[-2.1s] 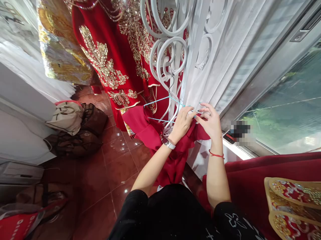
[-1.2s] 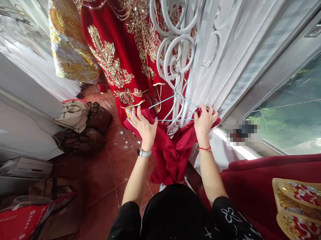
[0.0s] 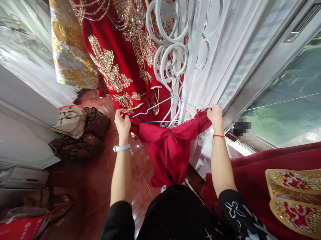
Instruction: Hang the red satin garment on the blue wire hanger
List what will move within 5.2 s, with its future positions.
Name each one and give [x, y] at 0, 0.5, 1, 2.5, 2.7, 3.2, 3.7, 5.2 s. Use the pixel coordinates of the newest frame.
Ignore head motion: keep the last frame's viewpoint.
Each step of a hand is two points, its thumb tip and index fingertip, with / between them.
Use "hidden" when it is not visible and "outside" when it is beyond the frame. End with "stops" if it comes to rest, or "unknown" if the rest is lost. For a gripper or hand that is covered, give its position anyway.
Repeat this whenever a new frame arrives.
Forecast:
red satin garment: [170, 148] [168, 158] [166, 162] [170, 163] [172, 165] [170, 159] [173, 158] [171, 154]
blue wire hanger: [171, 111] [155, 111] [151, 109] [169, 117] [172, 120] [173, 111] [175, 110] [171, 111]
right hand: [210, 110]/[201, 110] [201, 130]/[197, 130] [174, 133]/[179, 126] [197, 131]/[194, 134] [208, 136]/[206, 136] [199, 129]/[216, 117] [208, 126]/[229, 117] [199, 114]/[194, 110]

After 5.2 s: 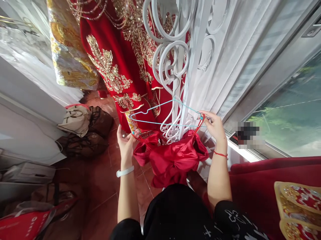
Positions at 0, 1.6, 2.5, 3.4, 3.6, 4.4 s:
right hand: [202, 118]/[196, 113] [209, 120]/[199, 112] [170, 127]/[166, 122] [167, 130]/[160, 127] [167, 130]/[160, 128] [164, 128]/[159, 126]

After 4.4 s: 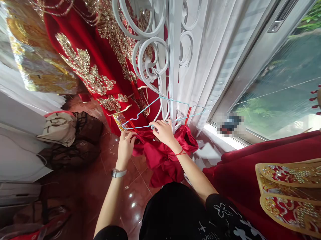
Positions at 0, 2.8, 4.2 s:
red satin garment: [165, 159] [165, 153] [168, 153]
right hand: [154, 128]/[149, 126] [188, 132]/[186, 127] [206, 125]/[205, 122]

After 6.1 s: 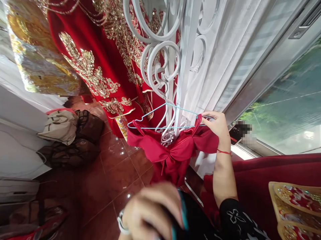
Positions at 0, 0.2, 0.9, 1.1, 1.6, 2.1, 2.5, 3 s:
red satin garment: [169, 153] [169, 157] [170, 161] [169, 162] [168, 160] [170, 159] stops
left hand: [166, 221]/[174, 206] [141, 137]/[134, 128] [133, 140]/[128, 134] [134, 141]/[129, 134] [134, 135]/[133, 132] [141, 131]/[141, 126] [147, 128]/[146, 125] [151, 126]/[149, 117]
right hand: [199, 117]/[198, 117] [199, 118]/[197, 118] [152, 124]/[142, 114] [139, 125]/[135, 121] [134, 131]/[134, 131] [142, 129]/[132, 129] [148, 132]/[136, 127] [203, 131]/[205, 122]

